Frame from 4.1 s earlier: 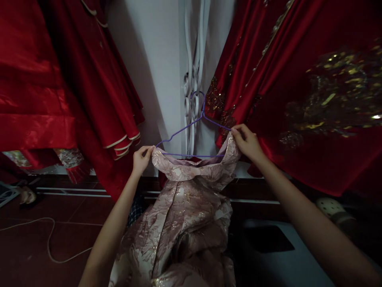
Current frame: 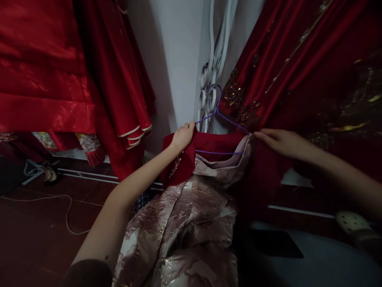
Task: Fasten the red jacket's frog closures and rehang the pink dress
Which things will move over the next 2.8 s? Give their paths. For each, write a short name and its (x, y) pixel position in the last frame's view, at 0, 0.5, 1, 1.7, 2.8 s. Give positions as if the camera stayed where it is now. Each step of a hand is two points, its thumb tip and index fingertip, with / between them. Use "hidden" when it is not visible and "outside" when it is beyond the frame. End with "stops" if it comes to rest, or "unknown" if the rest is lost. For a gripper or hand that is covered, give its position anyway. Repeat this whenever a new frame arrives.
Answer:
left hand: (189, 129)/(192, 127) (190, 130)/(189, 124) (202, 133)/(197, 129) (198, 150)/(198, 145) (206, 149)/(203, 143)
right hand: (252, 138)/(255, 142) (207, 151)/(212, 154) (209, 148)/(208, 146) (239, 146)/(243, 144) (217, 158)/(221, 156)

